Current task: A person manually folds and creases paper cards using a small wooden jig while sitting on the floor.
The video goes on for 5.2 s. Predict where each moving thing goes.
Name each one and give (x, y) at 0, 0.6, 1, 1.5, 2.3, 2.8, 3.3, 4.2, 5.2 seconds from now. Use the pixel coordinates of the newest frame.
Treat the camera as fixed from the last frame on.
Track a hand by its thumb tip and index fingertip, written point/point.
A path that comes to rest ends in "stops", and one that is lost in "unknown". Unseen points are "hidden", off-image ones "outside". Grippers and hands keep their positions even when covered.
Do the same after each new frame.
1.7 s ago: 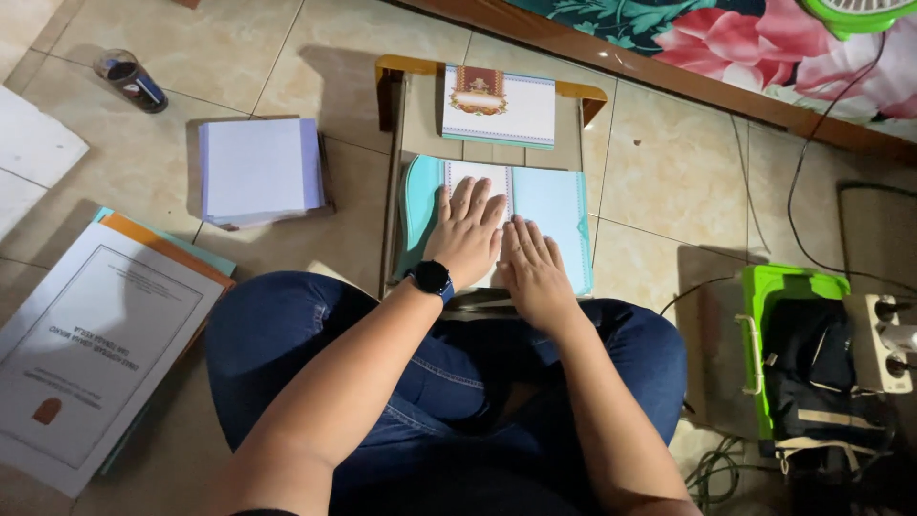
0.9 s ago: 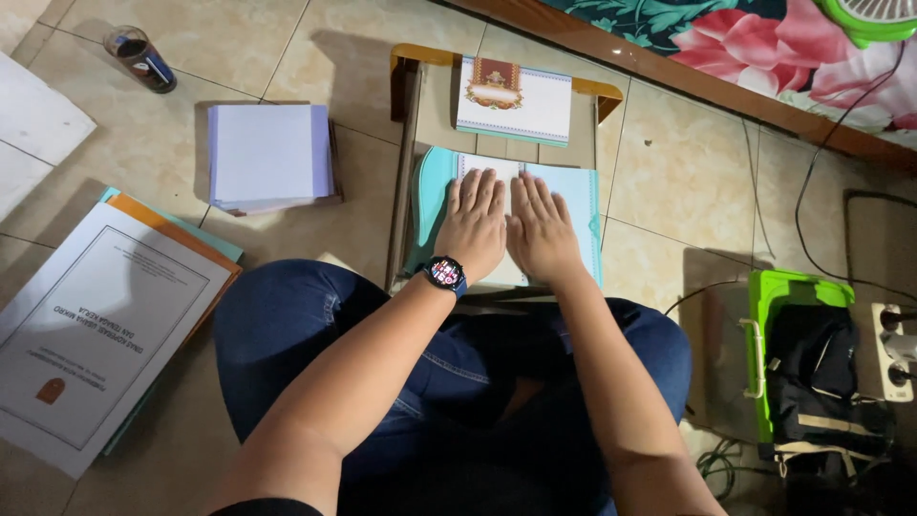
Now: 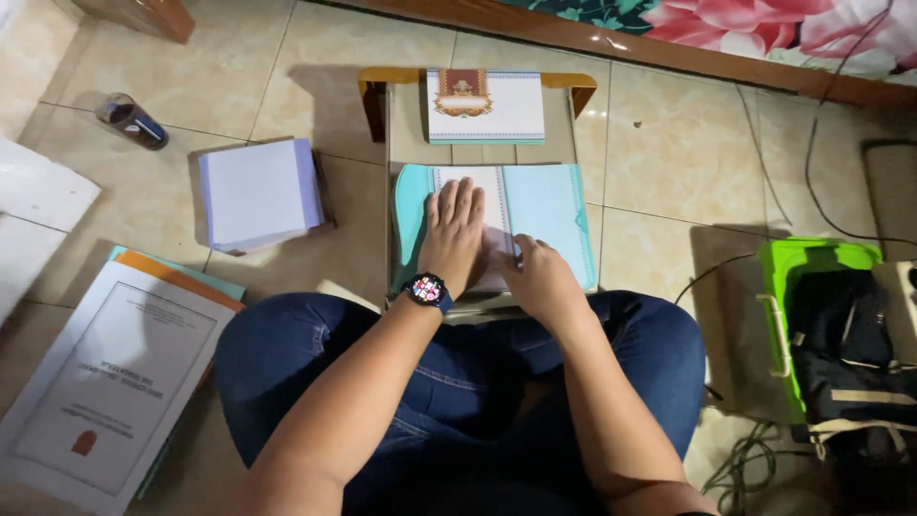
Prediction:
teal and white invitation card with brown emblem: (466, 226) (502, 250) (484, 186) (487, 229) (478, 234) stops
left hand: (477, 222)/(481, 190) (498, 219)/(504, 212) (441, 188)/(435, 179) (465, 213)/(488, 179) (478, 222)/(495, 221) (482, 235)/(499, 202) (488, 222)/(485, 186) (485, 222)/(482, 188) (501, 339)/(502, 246)
right hand: (500, 260)/(517, 235) (534, 244)/(532, 231) (542, 226)/(566, 199) (522, 241)/(530, 220) (532, 234)/(518, 230) (525, 246)/(515, 236) (515, 269)/(503, 235) (503, 237)/(497, 197) (513, 312)/(528, 254)

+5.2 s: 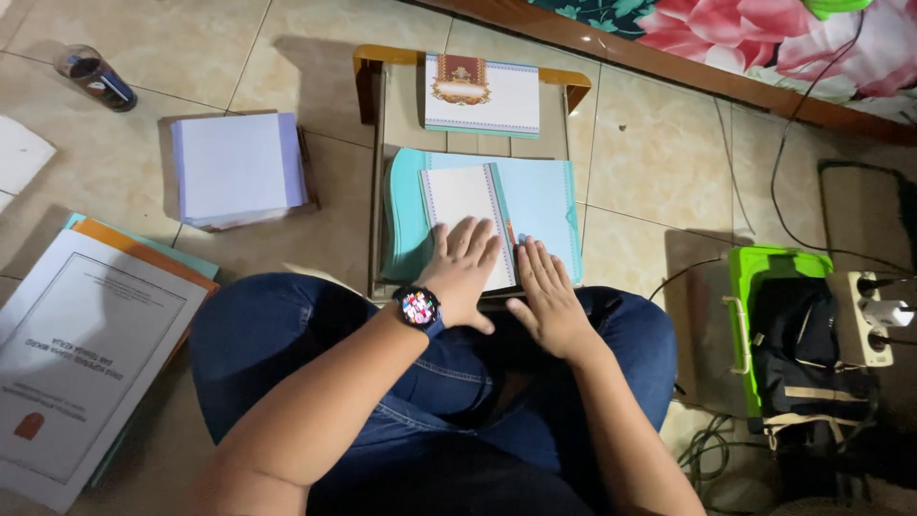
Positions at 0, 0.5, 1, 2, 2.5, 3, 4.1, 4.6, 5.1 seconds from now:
teal and white invitation card with brown emblem: (467, 228) (520, 203) (511, 101) (491, 101) (486, 96) (487, 91) stops
teal and white invitation card with pale blue inside: (530, 212) (530, 212) (530, 212) (530, 212) (530, 212) (530, 212) (525, 207) (520, 200) (485, 202)
left hand: (490, 332)/(495, 238) (489, 221)/(503, 216) (450, 98)/(423, 52) (459, 142)/(444, 101) (458, 137)/(446, 111) (462, 112)/(461, 92) (508, 236)/(509, 215) (507, 237)/(512, 221) (476, 191)/(450, 141)
right hand: (504, 305)/(521, 248) (548, 238)/(565, 205) (562, 141)/(564, 130) (512, 143)/(537, 101) (519, 142)/(533, 115) (570, 135)/(577, 123) (569, 233)/(574, 216) (553, 255)/(516, 223) (507, 264)/(504, 236)

